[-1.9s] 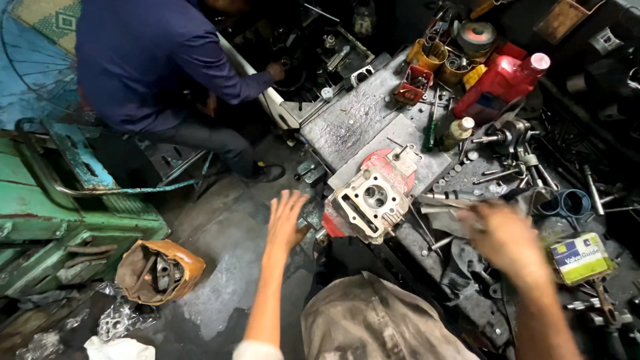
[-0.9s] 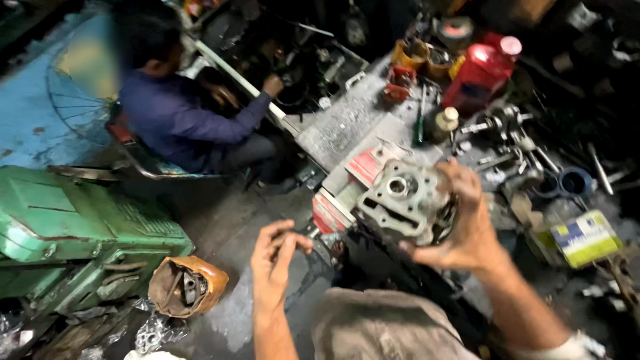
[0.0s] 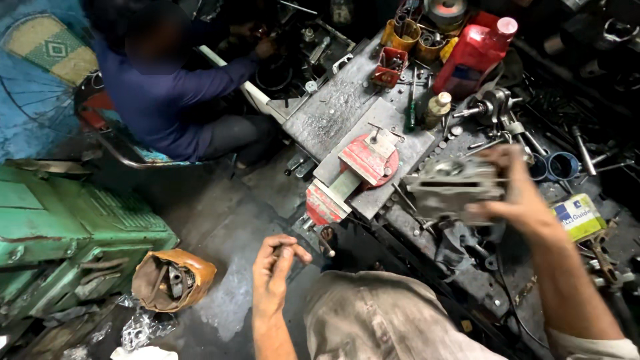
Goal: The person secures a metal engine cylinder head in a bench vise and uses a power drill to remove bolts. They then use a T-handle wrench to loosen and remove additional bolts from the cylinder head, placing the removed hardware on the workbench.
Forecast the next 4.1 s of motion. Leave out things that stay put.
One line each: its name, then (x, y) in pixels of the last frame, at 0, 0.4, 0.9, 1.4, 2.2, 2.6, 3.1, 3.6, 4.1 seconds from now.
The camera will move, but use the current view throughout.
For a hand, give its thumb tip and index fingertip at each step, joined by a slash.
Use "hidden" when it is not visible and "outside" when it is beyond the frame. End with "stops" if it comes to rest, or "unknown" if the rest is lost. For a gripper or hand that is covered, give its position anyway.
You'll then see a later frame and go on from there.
metal engine cylinder head: (455, 190) (437, 246) (440, 299) (422, 322) (421, 317) (419, 319) (394, 266) (382, 267) (378, 283)
left hand: (294, 248)/(297, 239) (409, 312)/(382, 205) (413, 358)/(389, 234) outside/(396, 295) (403, 353)/(418, 341) outside/(387, 336) (405, 352)/(405, 338) (409, 328)/(391, 330) (387, 342)/(371, 351)
right hand: (466, 213)/(487, 160) (462, 289)/(496, 225) (465, 352)/(510, 282) (496, 320)/(488, 308) (485, 318)/(484, 310) (473, 319)/(478, 301) (445, 294)/(428, 205) (431, 297)/(409, 208) (429, 317)/(423, 213)

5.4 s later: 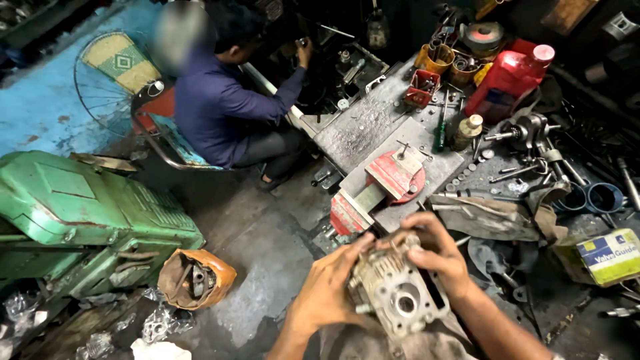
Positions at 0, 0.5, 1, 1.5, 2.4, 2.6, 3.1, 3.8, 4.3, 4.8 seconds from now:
metal engine cylinder head: (398, 290) (377, 193) (378, 188) (374, 191) (382, 190) (380, 187) (381, 191) (380, 188) (385, 190) (385, 190)
left hand: (379, 315)/(367, 229) (369, 217)/(342, 182) (381, 214)/(342, 187) (370, 220)/(339, 193) (336, 226)/(351, 223) (360, 241)/(372, 239) (330, 224)/(345, 221) (373, 268)/(364, 263) (352, 248)/(357, 246) (332, 201)/(323, 186)
right hand: (413, 248)/(406, 219) (379, 161)/(374, 154) (369, 158)/(367, 150) (386, 152)/(390, 142) (372, 217)/(406, 187) (372, 219)/(404, 188) (371, 218)/(403, 191) (369, 213)/(397, 186) (414, 175)/(427, 152) (432, 160)/(445, 158)

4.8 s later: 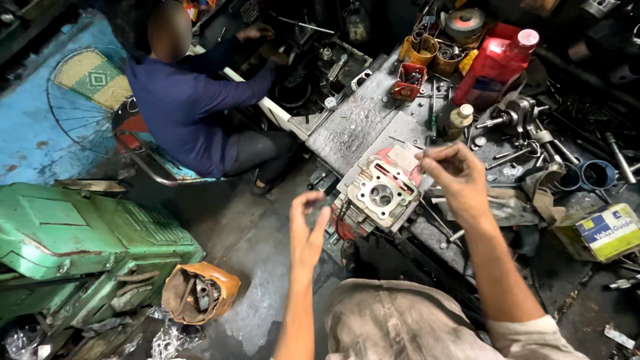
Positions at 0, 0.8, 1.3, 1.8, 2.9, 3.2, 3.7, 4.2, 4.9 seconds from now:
grey cloth rag: (513, 208) (513, 208) (513, 208) (513, 208) (513, 208) (513, 208) (513, 208) (513, 208) (556, 248)
thin metal pilot rod: (424, 158) (384, 194) hidden hidden hidden hidden (464, 131) (332, 173) (330, 159)
left hand: (328, 212)/(318, 197) (363, 190)/(363, 175) (360, 189)/(355, 169) (358, 188)/(346, 168) (357, 188)/(350, 171) (354, 187)/(351, 170) (352, 185)/(351, 171) (313, 171)/(315, 167) (305, 150)/(309, 155)
right hand: (425, 162)/(438, 159) (391, 194)/(392, 190) (379, 211)/(380, 193) (388, 219)/(382, 189) (383, 221)/(379, 189) (373, 201)/(363, 176) (469, 124)/(464, 117) (444, 171)/(441, 161) (575, 267)/(582, 251)

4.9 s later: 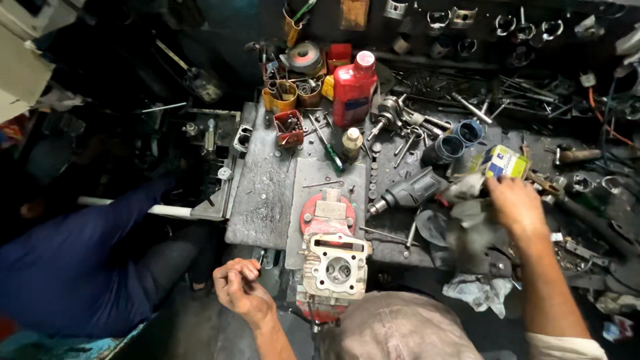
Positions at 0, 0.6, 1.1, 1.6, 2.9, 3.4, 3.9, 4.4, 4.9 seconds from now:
left hand: (230, 271)/(237, 270) (246, 277)/(249, 277) (261, 315)/(266, 310) (316, 340)/(320, 335) (318, 344)/(322, 341) (313, 338)/(317, 335) (309, 332)/(313, 330) stops
right hand: (489, 207)/(485, 191) (383, 159)/(379, 150) (370, 166)/(375, 156) (373, 183)/(372, 176) (374, 166)/(376, 160) (374, 191)/(369, 185) (376, 169)/(375, 171) stops

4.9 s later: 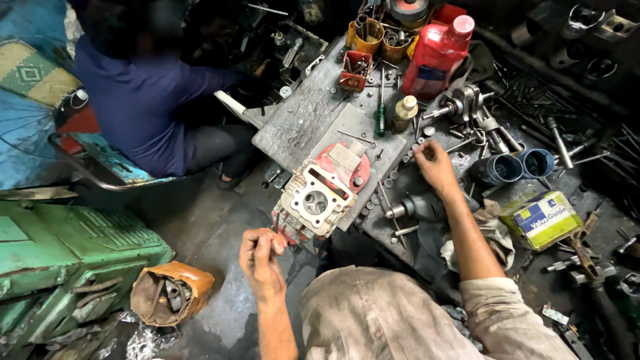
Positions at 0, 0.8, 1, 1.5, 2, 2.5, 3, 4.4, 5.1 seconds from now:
grey cloth rag: (491, 240) (491, 240) (491, 240) (476, 251) (493, 276) (468, 255) (459, 248) (462, 250) (464, 251)
yellow-handled flat file: (583, 255) (583, 255) (583, 255) (583, 255) (583, 255) (583, 255) (583, 255) (526, 301) outside
small metal piston: hidden hidden hidden (577, 240) (577, 240) (577, 240) (577, 240) (524, 274) (516, 277)
left hand: (264, 237)/(269, 238) (361, 271)/(366, 262) (399, 267)/(404, 256) (459, 247)/(457, 233) (505, 264)/(504, 261) (461, 277)/(478, 277) (460, 274)/(466, 272) stops
right hand: (416, 152)/(418, 152) (410, 186)/(412, 172) (421, 212)/(425, 195) (485, 270)/(499, 256) (494, 296)/(512, 286) (545, 298)/(546, 290) (576, 216)/(580, 196) (526, 274)/(535, 270) (602, 255)/(615, 247)

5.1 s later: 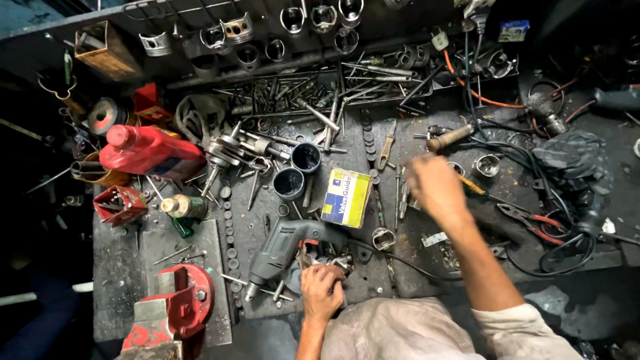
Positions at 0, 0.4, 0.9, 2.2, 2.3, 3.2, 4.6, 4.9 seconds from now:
metal engine cylinder head: (150, 354) (150, 354) (150, 354) (150, 354) (150, 354) (161, 358) (166, 346) (164, 342)
grey cloth rag: (328, 263) (324, 262) (324, 261) (275, 325) (275, 325) (275, 325) (275, 325) hidden
yellow-handled flat file: (464, 180) (452, 173) (452, 173) hidden hidden hidden hidden hidden
thin metal pilot rod: hidden hidden hidden (260, 326) (224, 328) outside outside hidden
small round grinding stone: hidden hidden (394, 196) (250, 322) (226, 322) outside outside hidden
left hand: (337, 281)/(340, 278) (336, 281)/(339, 277) (337, 281)/(340, 277) (268, 337)/(268, 333) outside/(257, 359) outside outside/(128, 349) outside/(131, 347)
right hand: (408, 176)/(411, 161) (378, 192)/(376, 174) (396, 195)/(399, 189) (257, 325)/(247, 318) (227, 334)/(222, 328) outside outside outside

